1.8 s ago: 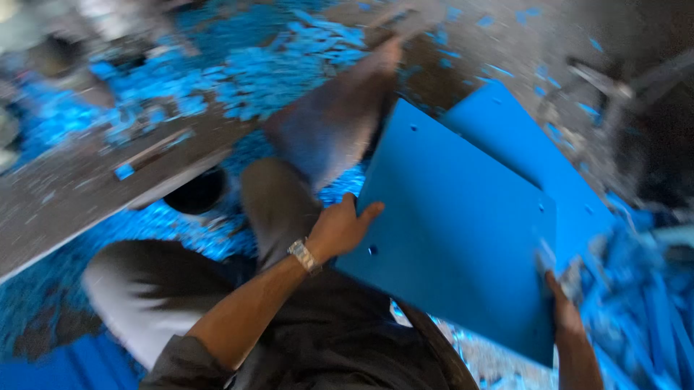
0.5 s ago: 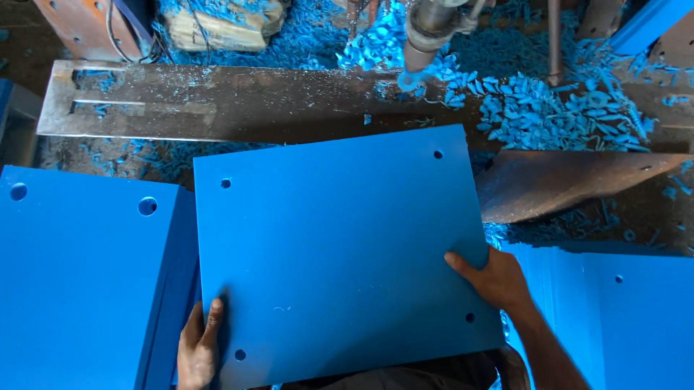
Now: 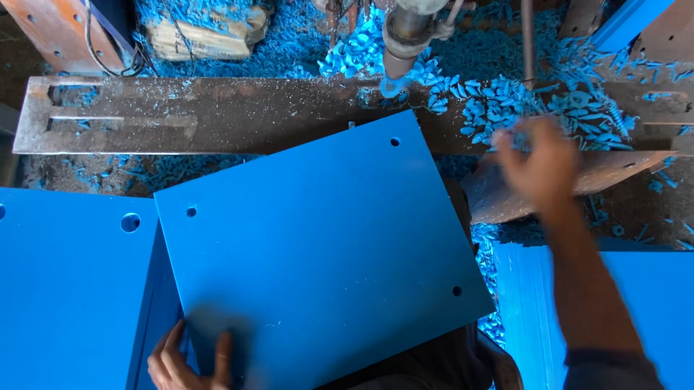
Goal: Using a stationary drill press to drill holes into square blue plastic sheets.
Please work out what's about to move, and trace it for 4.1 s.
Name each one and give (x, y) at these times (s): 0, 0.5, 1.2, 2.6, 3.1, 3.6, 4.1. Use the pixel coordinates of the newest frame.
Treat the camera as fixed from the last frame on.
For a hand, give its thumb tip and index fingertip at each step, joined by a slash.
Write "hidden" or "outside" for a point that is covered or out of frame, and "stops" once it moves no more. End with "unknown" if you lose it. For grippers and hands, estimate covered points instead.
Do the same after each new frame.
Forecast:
blue plastic sheet with corner holes: (320, 255) (313, 257) (323, 230) (323, 206) (318, 208) (317, 208) (328, 206)
metal drill press feed handle: (528, 41) (546, 9) (516, 19) (517, 21) (514, 23) (515, 23) (516, 10)
left hand: (231, 331)/(203, 314) (368, 343)/(376, 310) (368, 311)/(396, 281) (358, 285)/(391, 257) (356, 294)/(386, 265) (354, 307)/(382, 264) (380, 176)/(351, 127)
right hand: (495, 138)/(524, 136) outside (504, 39)/(497, 57) (507, 45)/(497, 63) (505, 43)/(496, 61) (508, 47)/(495, 60) (500, 31)/(497, 42)

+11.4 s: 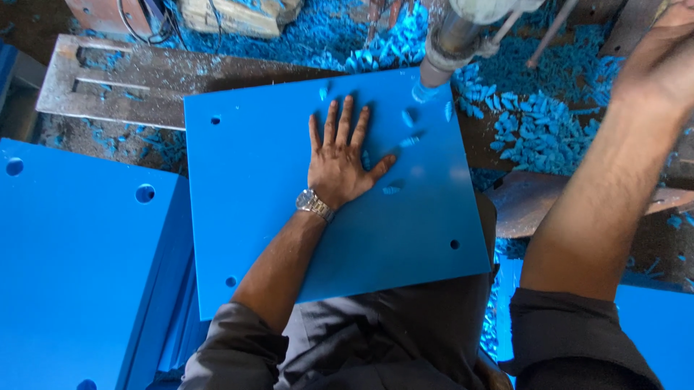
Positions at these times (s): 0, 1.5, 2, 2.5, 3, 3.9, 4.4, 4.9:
metal drill press feed handle: (553, 30) (554, 26) (561, 18) (558, 20) (552, 21) (566, 11) (559, 21) (577, 71)
right hand: outside/(691, 25) outside/(681, 53) outside/(678, 51) outside/(680, 57) outside/(672, 71) outside/(663, 60) outside/(665, 17) outside

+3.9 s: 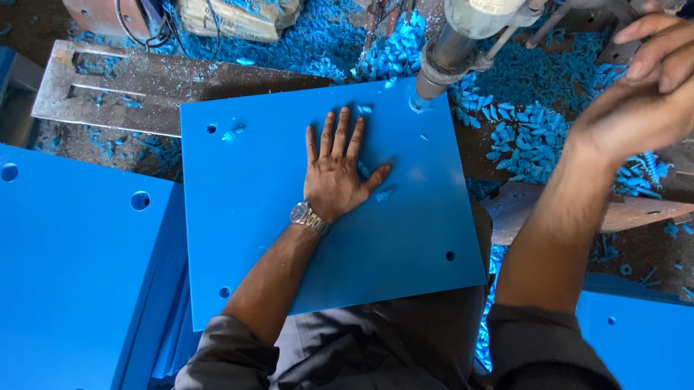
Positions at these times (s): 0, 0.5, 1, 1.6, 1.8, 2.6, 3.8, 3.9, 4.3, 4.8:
blue plastic sheet with corner holes: (330, 202) (332, 200) (328, 210) (330, 239) (325, 267) (330, 295) (341, 285) (340, 286) (329, 286) (319, 252)
metal drill press feed handle: (550, 24) (546, 31) (563, 82) (589, 105) (581, 124) (564, 135) stops
left hand: (388, 168)/(360, 118) (388, 165)/(358, 115) (385, 178)/(357, 126) (371, 158)/(331, 115) (375, 188)/(336, 141) (387, 220)/(353, 168) outside outside outside/(321, 373) (259, 358)/(250, 321)
right hand: outside/(652, 69) outside/(655, 25) outside (595, 120)/(548, 156) (553, 151)/(519, 175) (465, 185)/(470, 185) (498, 285)/(499, 263) (472, 281)/(473, 250) (425, 234)/(434, 207) (416, 235)/(432, 205)

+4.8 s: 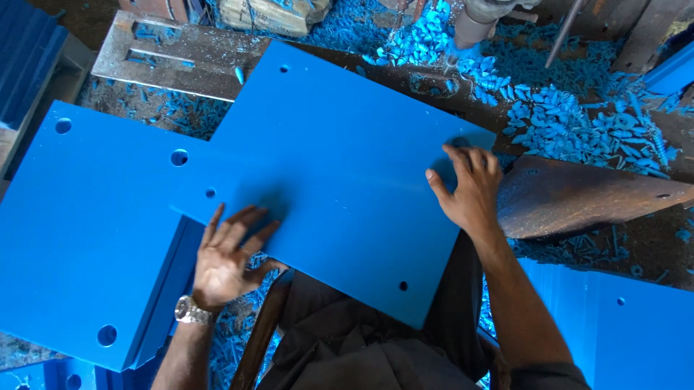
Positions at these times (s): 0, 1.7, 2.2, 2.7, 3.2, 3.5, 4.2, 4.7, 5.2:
blue plastic sheet with corner holes: (340, 179) (341, 185) (348, 184) (365, 183) (386, 184) (402, 180) (339, 195) (387, 171) (367, 176)
metal drill press feed handle: (563, 32) (576, 23) (604, 6) (602, 6) (609, 23) (600, 15) (592, 10) (594, 13) (598, 14)
left hand: (279, 265)/(275, 227) (269, 206)/(229, 169) (275, 206)/(234, 168) (288, 198)/(250, 157) (309, 199)/(272, 154) (324, 187)/(290, 142) (264, 217)/(227, 184) (308, 176)/(276, 133) (287, 184)/(258, 146)
right hand: (428, 176)/(445, 150) outside (583, 58)/(569, 68) (579, 54)/(564, 71) (587, 56)/(570, 73) (579, 53)/(564, 67) (567, 49)/(551, 63) stops

